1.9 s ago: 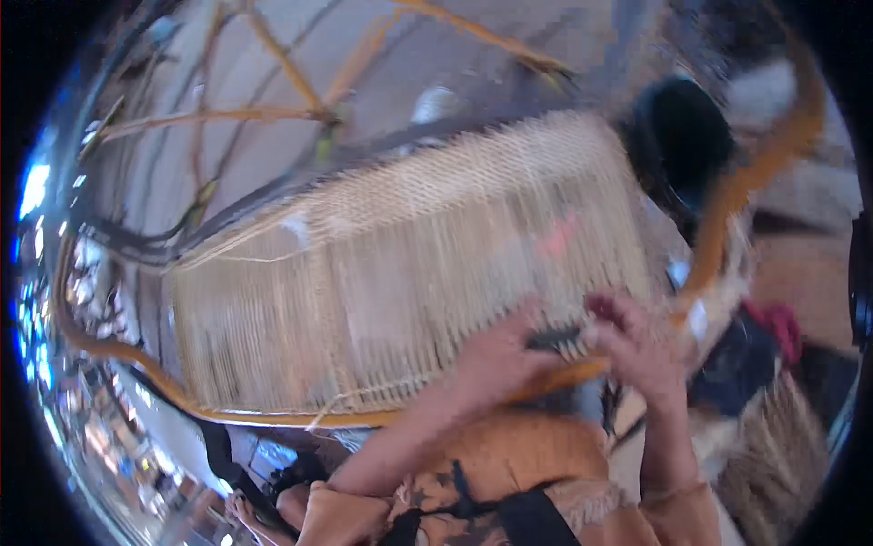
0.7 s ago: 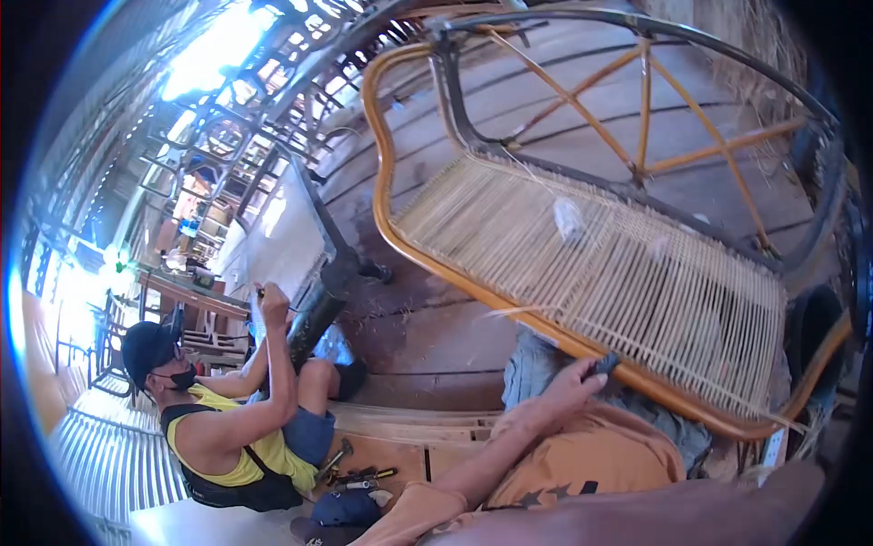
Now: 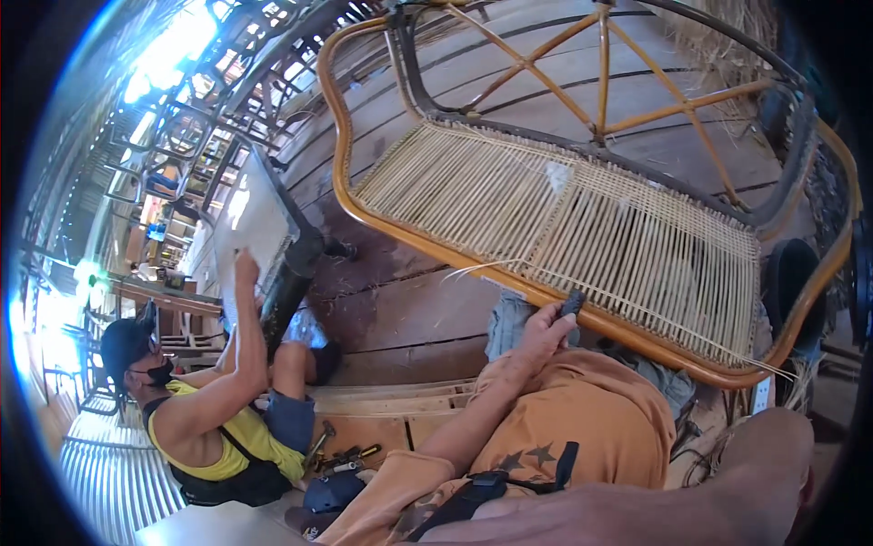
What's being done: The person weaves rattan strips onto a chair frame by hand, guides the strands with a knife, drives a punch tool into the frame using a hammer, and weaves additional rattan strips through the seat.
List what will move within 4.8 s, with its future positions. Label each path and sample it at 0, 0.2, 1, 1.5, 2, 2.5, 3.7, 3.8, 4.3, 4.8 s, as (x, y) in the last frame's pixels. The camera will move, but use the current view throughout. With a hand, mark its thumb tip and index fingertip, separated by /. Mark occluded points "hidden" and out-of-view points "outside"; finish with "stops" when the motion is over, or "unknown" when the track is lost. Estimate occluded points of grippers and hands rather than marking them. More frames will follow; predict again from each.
knife with dark wrapped handle: (573, 307) (570, 306) (553, 249) (625, 176) (641, 166) (657, 180) (649, 180) (649, 180) (643, 171) (631, 165)
small metal hammer: hidden hidden (679, 453) (659, 462) (790, 362) (713, 266) (701, 270) (700, 270) (696, 267) (694, 261)
left hand: (571, 316)/(574, 311) (569, 317)/(571, 310) (555, 247)/(550, 231) (637, 162)/(628, 161) (650, 158)/(643, 158) (674, 184)/(668, 184) (668, 185)/(662, 186) (669, 185)/(662, 186) (665, 179)/(658, 178) (647, 168)/(641, 166)
right hand: (696, 545)/(673, 538) outside (718, 397)/(715, 395) (666, 458)/(675, 459) (789, 346)/(781, 341) (716, 261)/(718, 256) (705, 256)/(708, 256) (704, 256)/(708, 256) (699, 250)/(703, 252) (695, 246)/(701, 246)

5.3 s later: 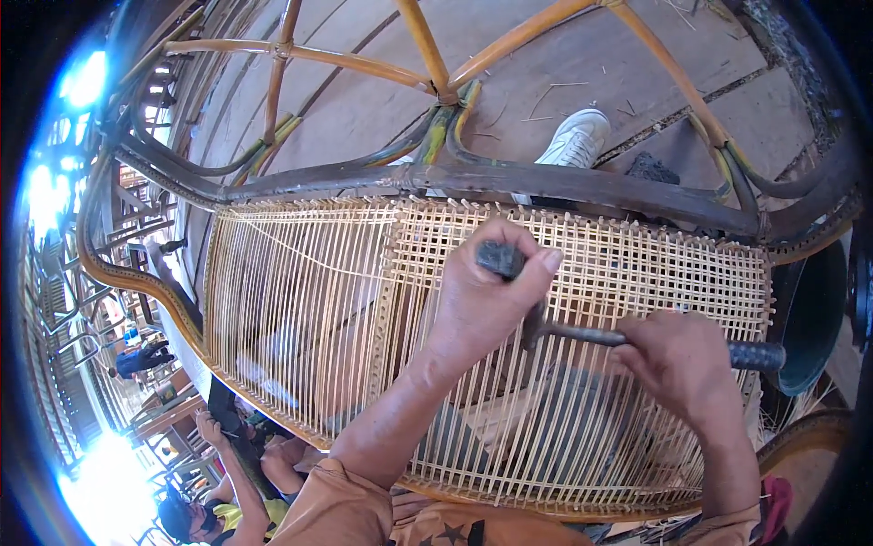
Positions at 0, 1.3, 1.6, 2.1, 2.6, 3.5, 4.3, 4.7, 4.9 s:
knife with dark wrapped handle: (502, 262) (420, 255) (434, 250) (400, 249) (371, 258) (543, 262) (621, 281) (616, 265) (631, 273)
small metal hammer: (628, 341) (580, 360) (571, 334) (553, 347) (542, 348) (707, 407) (689, 378) (709, 369) (700, 378)
left hand: (549, 250)/(531, 256) (463, 238)/(450, 243) (477, 238)/(462, 244) (443, 236)/(432, 242) (403, 238)/(388, 245) (601, 263)/(579, 259) (668, 277)/(648, 282) (664, 265)/(646, 270) (674, 271)/(656, 276)
right hand: (618, 363)/(632, 350) (572, 374)/(591, 362) (565, 351)/(583, 337) (546, 362)/(561, 349) (530, 367)/(546, 350) (695, 426)/(710, 409) (682, 396)/(696, 383) (701, 384)/(712, 371) (696, 389)/(707, 376)

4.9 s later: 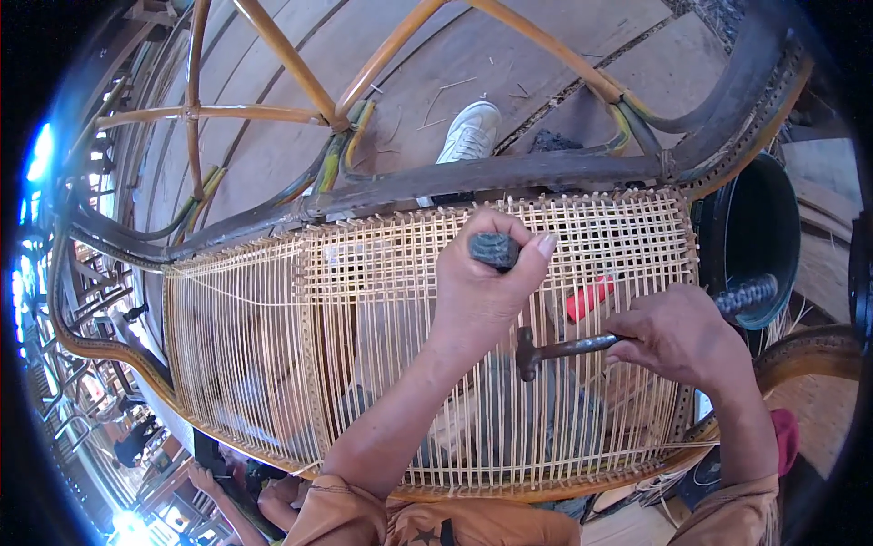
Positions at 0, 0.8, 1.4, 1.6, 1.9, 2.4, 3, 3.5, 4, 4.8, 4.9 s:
knife with dark wrapped handle: (495, 251) (507, 244) (532, 238) (537, 238) (534, 228) (448, 251) (434, 251) (367, 275) (529, 286) (577, 234) (577, 234)
small metal hammer: (622, 337) (645, 329) (646, 309) (652, 334) (657, 309) (615, 341) (593, 337) (566, 422) (662, 449) (663, 329) (666, 321)
left hand: (543, 238)/(524, 248) (558, 224)/(541, 236) (575, 228)/(557, 236) (580, 226)/(560, 232) (577, 220)/(556, 226) (495, 234)/(481, 246) (477, 234)/(463, 245) (395, 245)/(385, 252) (586, 297)/(567, 292) (621, 232)/(600, 237) (622, 229)/(601, 236)
right hand: (619, 349)/(631, 333) (640, 348)/(648, 325) (637, 336)/(647, 320) (641, 350)/(654, 332) (647, 336)/(656, 315) (605, 361)/(612, 340) (582, 353)/(596, 337) (556, 439)/(571, 422) (650, 475)/(657, 468) (652, 346)/(666, 332) (658, 334)/(674, 322)

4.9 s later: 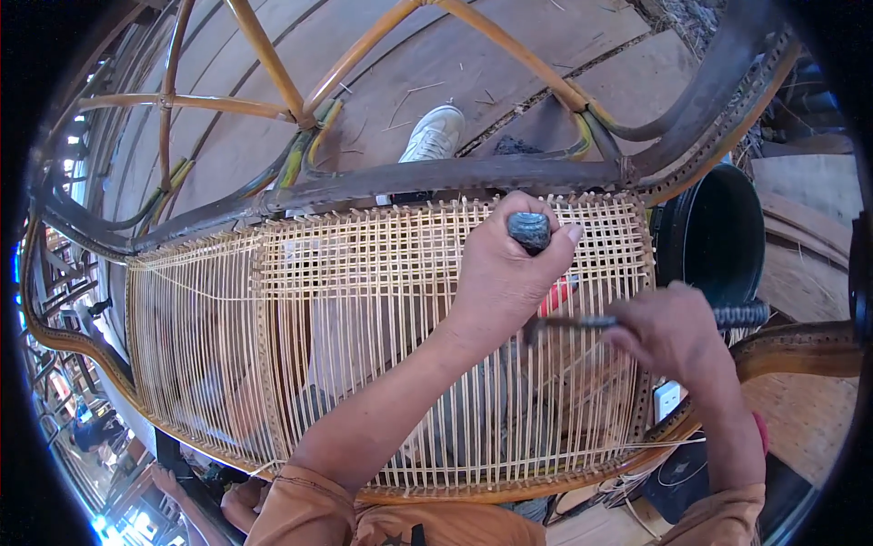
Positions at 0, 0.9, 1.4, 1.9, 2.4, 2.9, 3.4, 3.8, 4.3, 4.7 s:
knife with dark wrapped handle: (529, 232) (533, 227) (541, 218) (267, 314) (496, 485) (559, 450) (612, 413) (597, 370) (510, 339) (460, 347)
small metal hammer: (622, 321) (637, 312) (640, 308) (627, 212) (594, 490) hidden hidden hidden hidden hidden
left hand: (575, 227)/(554, 234) (581, 221)/(563, 229) (584, 215)/(567, 222) (279, 293)/(268, 289) (520, 510)/(518, 507) outside (268, 315)/(262, 297) (261, 304)/(248, 298) (264, 301)/(252, 308) (264, 299)/(253, 310)
right hand: (613, 333)/(630, 323) (618, 327)/(641, 320) (621, 324)/(645, 315) (645, 274)/(629, 254) (580, 507)/(584, 499) (529, 480)/(528, 462) (624, 417)/(604, 397) (598, 406)/(606, 378) (520, 340)/(535, 330) (468, 341)/(510, 339)

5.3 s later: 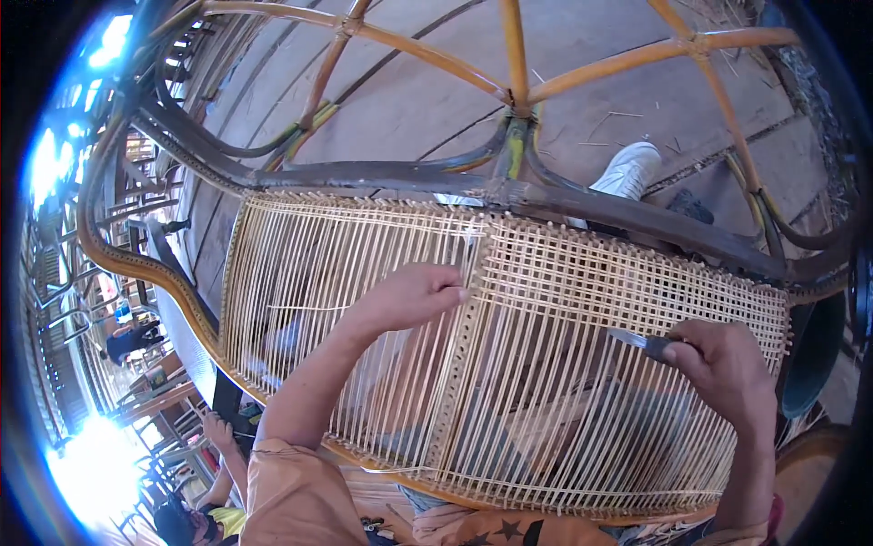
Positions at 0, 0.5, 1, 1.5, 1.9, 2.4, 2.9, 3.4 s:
knife with dark wrapped handle: (651, 345) (580, 325) (545, 350) (759, 404) (755, 364) (746, 369) (755, 344) (713, 388)
left hand: (466, 293)/(447, 298) (468, 290)/(446, 295) (470, 291)/(447, 296) (451, 310)/(442, 284) (539, 441)/(537, 386) (563, 439)/(556, 381) (624, 429)/(631, 371) (670, 369)/(676, 349)
right hand: (665, 364)/(675, 363) (596, 346)/(612, 346) (573, 341)/(592, 340) (773, 418)/(772, 403) (767, 375)/(768, 379) (761, 373)/(762, 374) (776, 367)/(764, 366) (705, 410)/(716, 389)

